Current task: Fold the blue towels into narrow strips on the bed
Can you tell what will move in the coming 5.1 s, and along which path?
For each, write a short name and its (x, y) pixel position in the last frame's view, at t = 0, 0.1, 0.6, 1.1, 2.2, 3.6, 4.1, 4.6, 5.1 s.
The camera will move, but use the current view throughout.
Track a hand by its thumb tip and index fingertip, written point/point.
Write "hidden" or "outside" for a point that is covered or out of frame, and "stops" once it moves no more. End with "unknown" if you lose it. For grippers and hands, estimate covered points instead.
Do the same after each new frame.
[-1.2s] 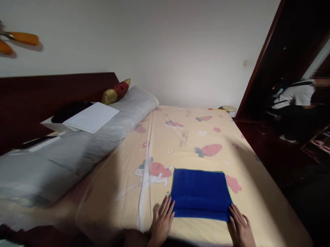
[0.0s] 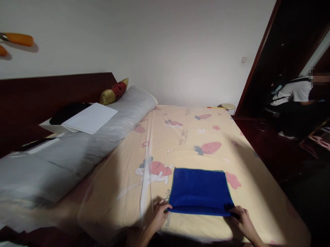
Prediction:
left hand: (166, 212)/(172, 209) (164, 214)/(170, 211) (190, 211)/(195, 200) (192, 209)/(195, 197) (177, 215)/(182, 206) (190, 202)/(194, 192) (194, 203)/(197, 192) (196, 199)/(199, 189) (174, 201)/(180, 192)
right hand: (232, 216)/(228, 213) (234, 218)/(230, 216) (216, 214)/(210, 205) (208, 212)/(206, 200) (229, 221)/(226, 209) (214, 204)/(209, 196) (205, 203)/(202, 194) (203, 200)/(201, 192) (231, 205)/(228, 196)

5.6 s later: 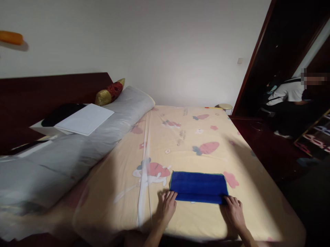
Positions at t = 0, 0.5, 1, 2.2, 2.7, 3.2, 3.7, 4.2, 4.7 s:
blue towel with green trim: (199, 188) (198, 193) (198, 193) (197, 191) (198, 192) (198, 195) (198, 193) (198, 195) (197, 197)
left hand: (173, 201)/(179, 194) (176, 204)/(181, 198) (177, 202)/(179, 191) (177, 192)/(177, 182) (172, 210)/(178, 199) (173, 200)/(178, 197) (188, 207)/(192, 194) (170, 209)/(176, 195) (169, 200)/(173, 195)
right hand: (228, 205)/(224, 197) (224, 205)/(219, 200) (219, 201)/(220, 192) (218, 193)/(220, 184) (227, 212)/(222, 201) (224, 202)/(220, 199) (207, 209)/(206, 195) (224, 214)/(222, 200) (226, 202)/(222, 197)

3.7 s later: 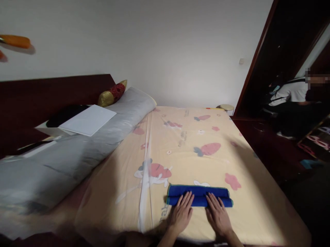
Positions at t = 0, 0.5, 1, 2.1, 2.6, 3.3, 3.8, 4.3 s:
blue towel with green trim: (200, 196) (199, 197) (198, 199) (198, 197) (204, 188) (238, 214) (272, 196) (268, 166)
left hand: (189, 210)/(193, 196) (171, 211)/(177, 197) (170, 202)/(174, 197) (175, 203)/(178, 190) (177, 200)/(182, 190) (208, 234)/(207, 215) stops
right hand: (209, 212)/(208, 197) (225, 217)/(224, 202) (227, 205)/(223, 200) (222, 203)/(217, 191) (226, 185)/(223, 180) (254, 206)/(250, 193) (280, 165)/(281, 161) (288, 181)/(282, 172)

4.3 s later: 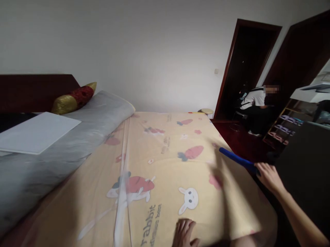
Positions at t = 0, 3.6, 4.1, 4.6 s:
blue towel with green trim: (243, 163) (243, 187) stops

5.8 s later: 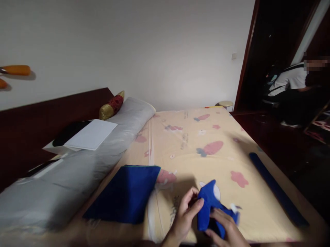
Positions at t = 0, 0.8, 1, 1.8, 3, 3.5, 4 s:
long blue towel with white tag: (214, 208) (205, 216) (209, 218) (204, 212) (231, 238) (220, 219) (211, 204)
left hand: (203, 200)/(201, 204) (222, 223)/(214, 209) (222, 222)/(217, 215) (210, 210)/(215, 212) (148, 236)/(155, 224) unknown
right hand: (207, 233)/(203, 220) (214, 220)/(216, 222) (212, 222)/(212, 218) (214, 224)/(215, 220) unknown

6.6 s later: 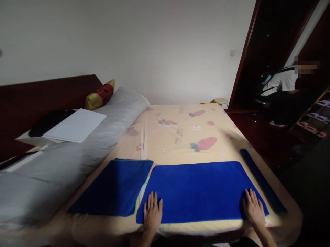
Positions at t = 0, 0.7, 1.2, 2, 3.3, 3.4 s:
left hand: (160, 201)/(156, 190) (154, 200)/(151, 190) (195, 179)/(196, 169) (152, 173)/(151, 168) (161, 173)/(158, 166) (160, 173)/(158, 166)
right hand: (243, 199)/(246, 189) (244, 198)/(247, 188) (195, 178)/(193, 170) (233, 174)/(235, 167) stops

